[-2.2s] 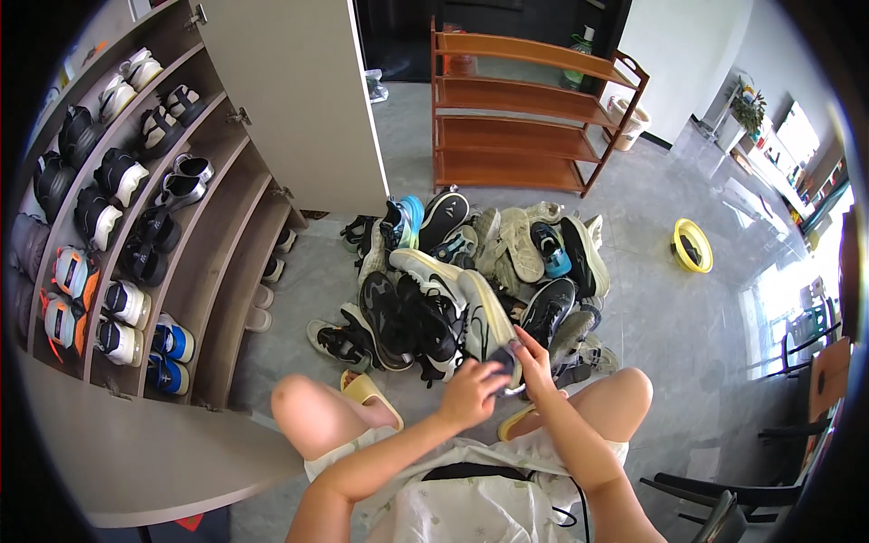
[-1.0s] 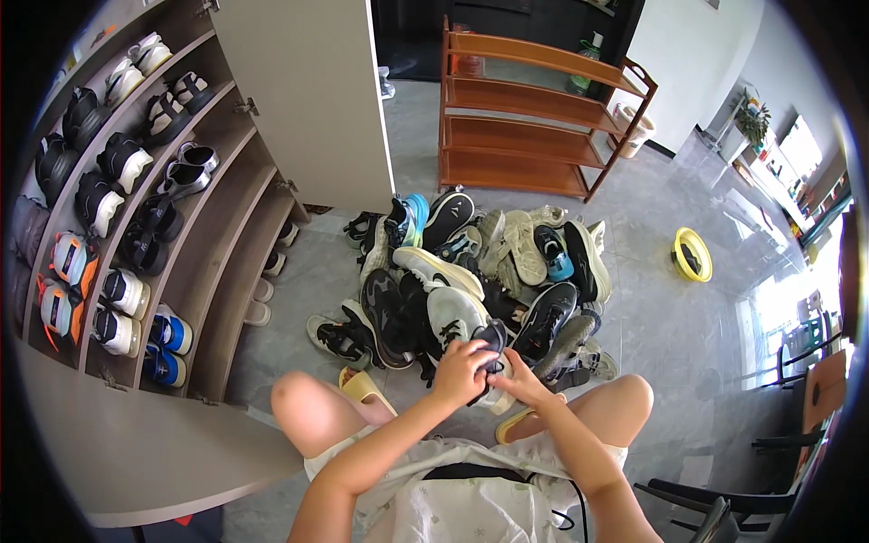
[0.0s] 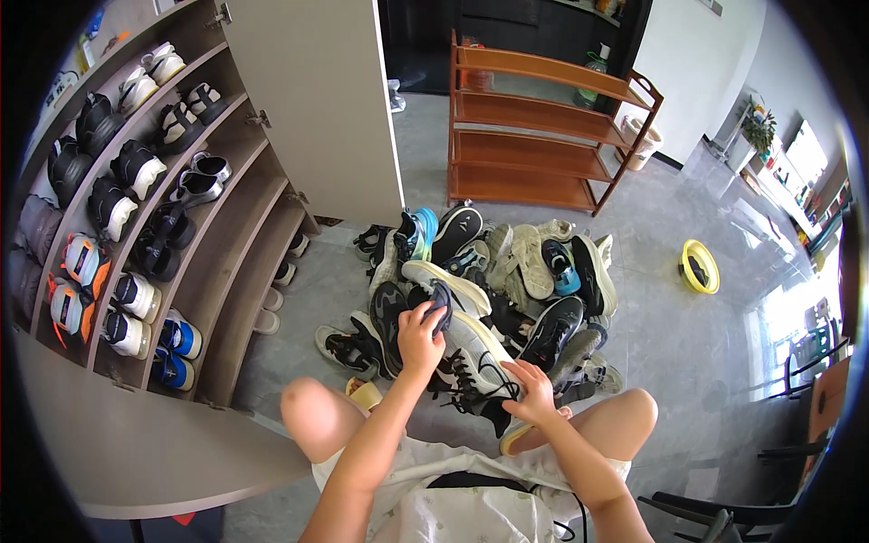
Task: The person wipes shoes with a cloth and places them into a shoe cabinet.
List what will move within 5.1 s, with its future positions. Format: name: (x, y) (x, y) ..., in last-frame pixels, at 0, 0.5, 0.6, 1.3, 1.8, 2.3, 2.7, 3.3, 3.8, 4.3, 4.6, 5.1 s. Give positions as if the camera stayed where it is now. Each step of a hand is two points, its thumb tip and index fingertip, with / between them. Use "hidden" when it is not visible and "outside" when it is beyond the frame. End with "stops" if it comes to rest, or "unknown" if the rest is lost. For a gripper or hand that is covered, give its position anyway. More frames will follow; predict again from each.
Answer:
dark blue-gray cloth: (440, 304) (447, 312) (476, 337) (456, 314) (443, 306) (492, 333) (534, 359) (518, 336) (534, 327) (547, 321) (549, 337) (482, 320)
white sneaker with black swoosh: (478, 356) (485, 356) (483, 349) (491, 357) (497, 361) (505, 353) (514, 341) (511, 334) (523, 326) (518, 328) (520, 318) (495, 335)
left hand: (436, 330)/(445, 309) (443, 341)/(454, 319) (465, 361)/(481, 342) (448, 339)/(461, 321) (444, 335)/(451, 313) (481, 360)/(496, 341) (515, 380)/(537, 366) (507, 352)/(523, 333) (533, 350)/(543, 330) (534, 356)/(551, 336) (538, 365)/(554, 347) (479, 329)/(486, 314)
right hand: (506, 403)/(504, 363) (522, 401)/(514, 366) (522, 397)/(513, 363) (532, 386)/(518, 358) (535, 375)/(509, 366) (543, 349)/(515, 344) (546, 347)/(525, 341) (549, 336)/(528, 334) (567, 331)/(553, 323) (559, 332)/(554, 329) (553, 336)/(559, 324) (533, 343)/(531, 342)

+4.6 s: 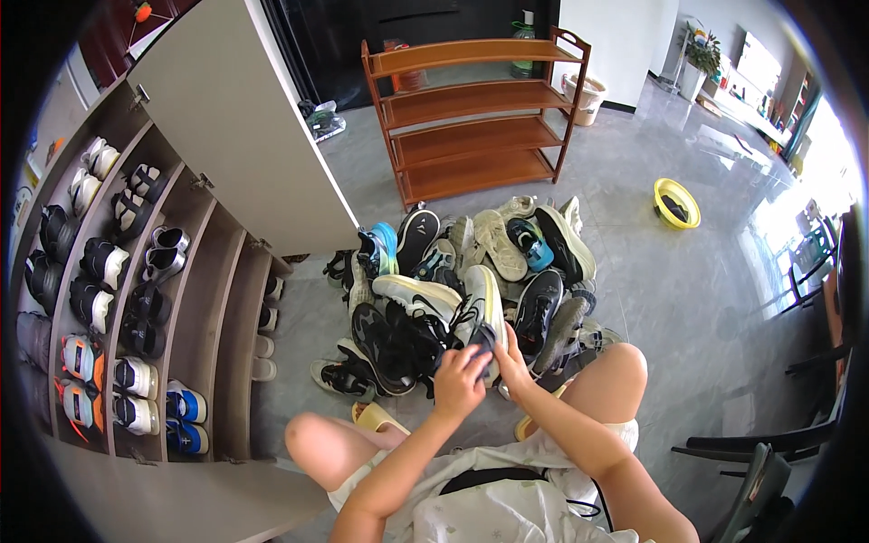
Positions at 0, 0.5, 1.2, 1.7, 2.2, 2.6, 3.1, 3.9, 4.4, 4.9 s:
dark blue-gray cloth: (482, 343) (424, 335) (439, 295) (465, 316) (440, 380) (412, 348) (446, 325) (423, 334) (454, 367) (437, 350)
white sneaker with black swoosh: (481, 315) (462, 337) (491, 302) (494, 310) stops
white sneaker with black swoosh: (417, 297) (417, 297) (416, 284) (447, 292) (458, 312) (468, 346) (480, 335) (469, 338) (478, 350) (477, 350)
left hand: (478, 375)/(488, 354) (423, 344)/(426, 328) (439, 281)/(441, 278) (465, 320)/(460, 309) (432, 389)/(424, 368) (406, 335)/(402, 338) (457, 345)/(444, 339) (393, 327)/(392, 326) (434, 355)/(449, 342) (414, 351)/(423, 318)
right hand: (492, 338)/(503, 321) (481, 346)/(483, 343) (507, 291)/(504, 295) (463, 299)/(478, 280) (478, 365)/(475, 324) (486, 393)/(472, 355) (493, 372)/(479, 338) (487, 373)/(476, 340) (490, 378)/(476, 349) (493, 382)/(480, 351)

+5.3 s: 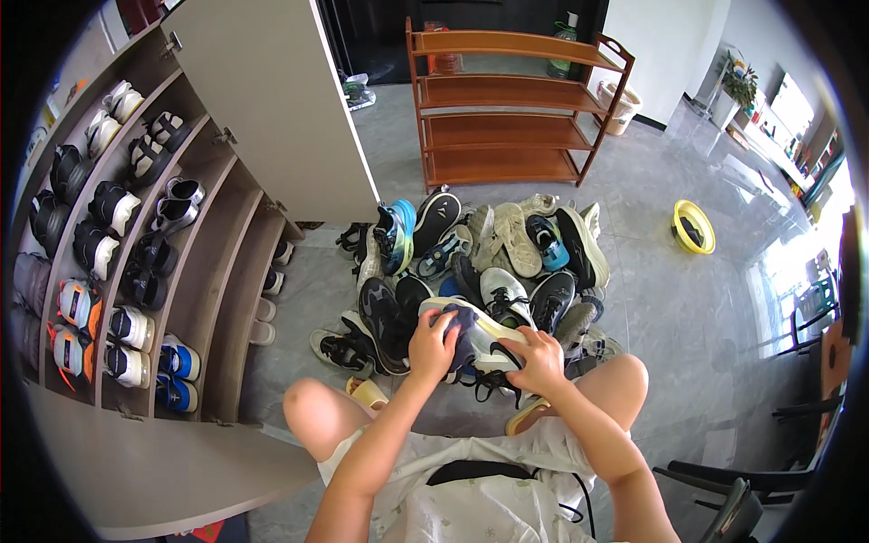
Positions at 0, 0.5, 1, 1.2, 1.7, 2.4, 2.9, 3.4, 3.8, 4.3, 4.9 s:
dark blue-gray cloth: (459, 334) (465, 333) (468, 321) (470, 320) (446, 318) (479, 342) (482, 340) (469, 332) (449, 319) (397, 293) (441, 323)
white sneaker with black swoosh: (488, 339) (487, 337) (484, 326) (483, 322) (475, 339) (461, 336) (462, 333) (462, 334) (465, 339) stops
left hand: (457, 327)/(452, 312) (455, 329)/(456, 322) (470, 357)/(462, 319) (461, 345)/(467, 327) (443, 329)/(435, 310) (467, 361)/(478, 345) (469, 358)/(481, 342) (454, 351)/(463, 335) (437, 342)/(442, 327) (396, 314)/(395, 297) (428, 343)/(433, 327)

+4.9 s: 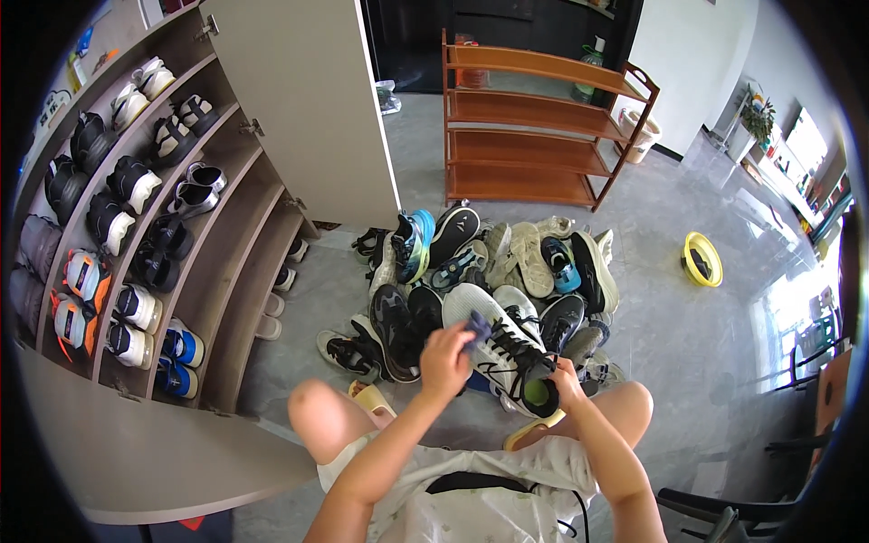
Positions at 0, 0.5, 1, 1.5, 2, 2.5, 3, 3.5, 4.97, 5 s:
dark blue-gray cloth: (477, 330) (435, 300) (467, 311) (464, 303) (476, 310) (485, 316) (484, 320) (501, 327) (497, 329) (506, 344)
white sneaker with black swoosh: (498, 350) (500, 355) (512, 346) (515, 335) (508, 335) (505, 338) (509, 339) (523, 331) (503, 336) (505, 336)
left hand: (461, 348)/(469, 333) (432, 315)/(430, 301) (462, 331)/(466, 317) (459, 316)/(461, 295) (468, 327)/(476, 304) (477, 337)/(488, 315) (472, 339)/(482, 318) (484, 347)/(499, 327) (487, 356)/(502, 337) (495, 366)/(512, 347)
right hand: (539, 368)/(530, 365) (544, 371)/(532, 364) (550, 361)/(533, 354) (548, 354)/(537, 350) (542, 355)/(531, 350) (535, 358)/(529, 353) (542, 350)/(520, 341) (556, 334)/(521, 327) (538, 357)/(533, 351) (537, 357)/(532, 350)

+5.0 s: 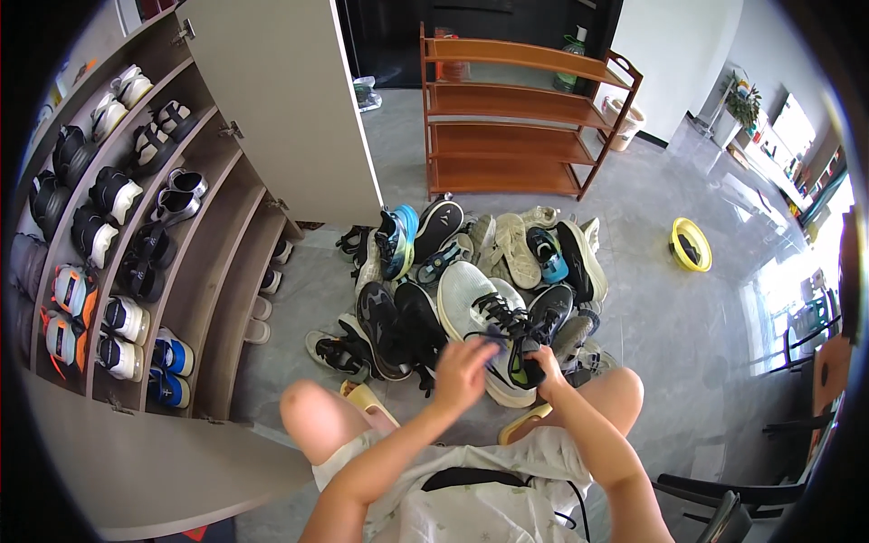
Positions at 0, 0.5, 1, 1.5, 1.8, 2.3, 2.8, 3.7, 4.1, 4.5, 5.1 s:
dark blue-gray cloth: (489, 343) (464, 323) (460, 328) (455, 320) (459, 320) (492, 338) (498, 341) (415, 304) (404, 299) (403, 303) (455, 327)
white sneaker with black swoosh: (489, 334) (483, 337) (482, 351) (478, 345) (475, 338) (480, 338) (477, 342) (473, 346) (470, 357) (470, 358) (486, 347)
left hand: (479, 366)/(495, 347) (452, 349)/(468, 328) (452, 351)/(465, 332) (442, 341)/(452, 321) (451, 343)/(462, 322) (480, 359)/(497, 342) (487, 360)/(502, 343) (415, 325)/(419, 303) (400, 321)/(407, 299) (400, 325)/(407, 305) (444, 348)/(457, 329)
right hand: (523, 355)/(518, 348) (525, 359)/(521, 352) (524, 370)/(517, 368) (515, 377)/(505, 357) (520, 376)/(508, 342) (519, 379)/(514, 347) (516, 381)/(511, 350) (521, 381)/(513, 350) (524, 388)/(506, 359) (518, 380)/(507, 364) (527, 365)/(519, 359)

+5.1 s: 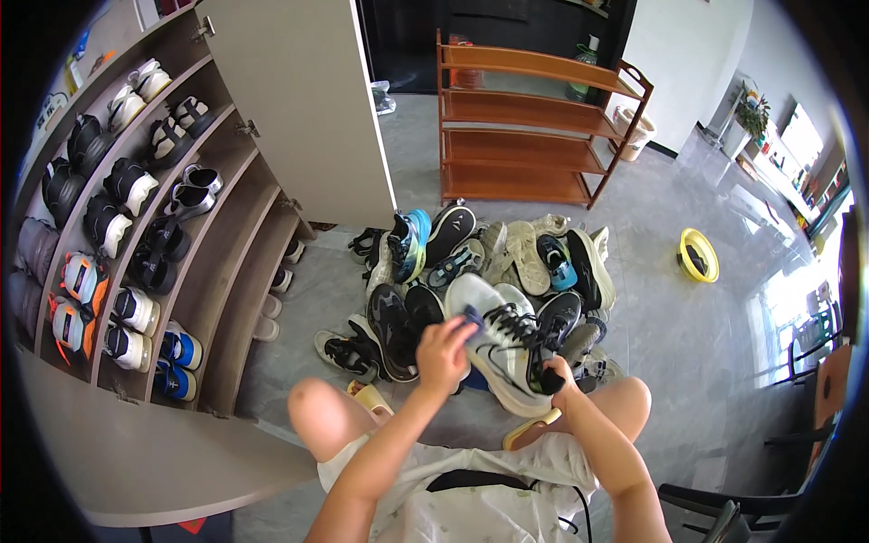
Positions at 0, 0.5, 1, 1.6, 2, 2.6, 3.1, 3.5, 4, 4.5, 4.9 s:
dark blue-gray cloth: (471, 323) (512, 335) (514, 341) (489, 340) (508, 334) (541, 347) (517, 329) (496, 328) (463, 330) (478, 338) (434, 313)
white sneaker with black swoosh: (498, 345) (515, 333) (507, 336) (515, 326) (523, 321) (518, 325) (517, 318) (505, 320) (477, 345) (477, 350) (479, 362)
left hand: (459, 343)/(473, 325) (496, 356)/(513, 338) (498, 353)/(515, 337) (488, 337)/(487, 321) (511, 348)/(509, 336) (529, 364)/(548, 356) (509, 350)/(524, 332) (488, 347)/(499, 331) (463, 344)/(470, 327) (474, 356)/(484, 341) (431, 327)/(437, 313)
right hand: (537, 363)/(530, 357) (544, 344)/(523, 340) (534, 355)/(525, 353) (555, 315)/(524, 325) (555, 321)/(530, 321) (551, 328)/(526, 330) (538, 329)/(520, 334) (525, 340)/(528, 319) (501, 370)/(501, 338) (503, 375)/(500, 342) (518, 379)/(506, 348)

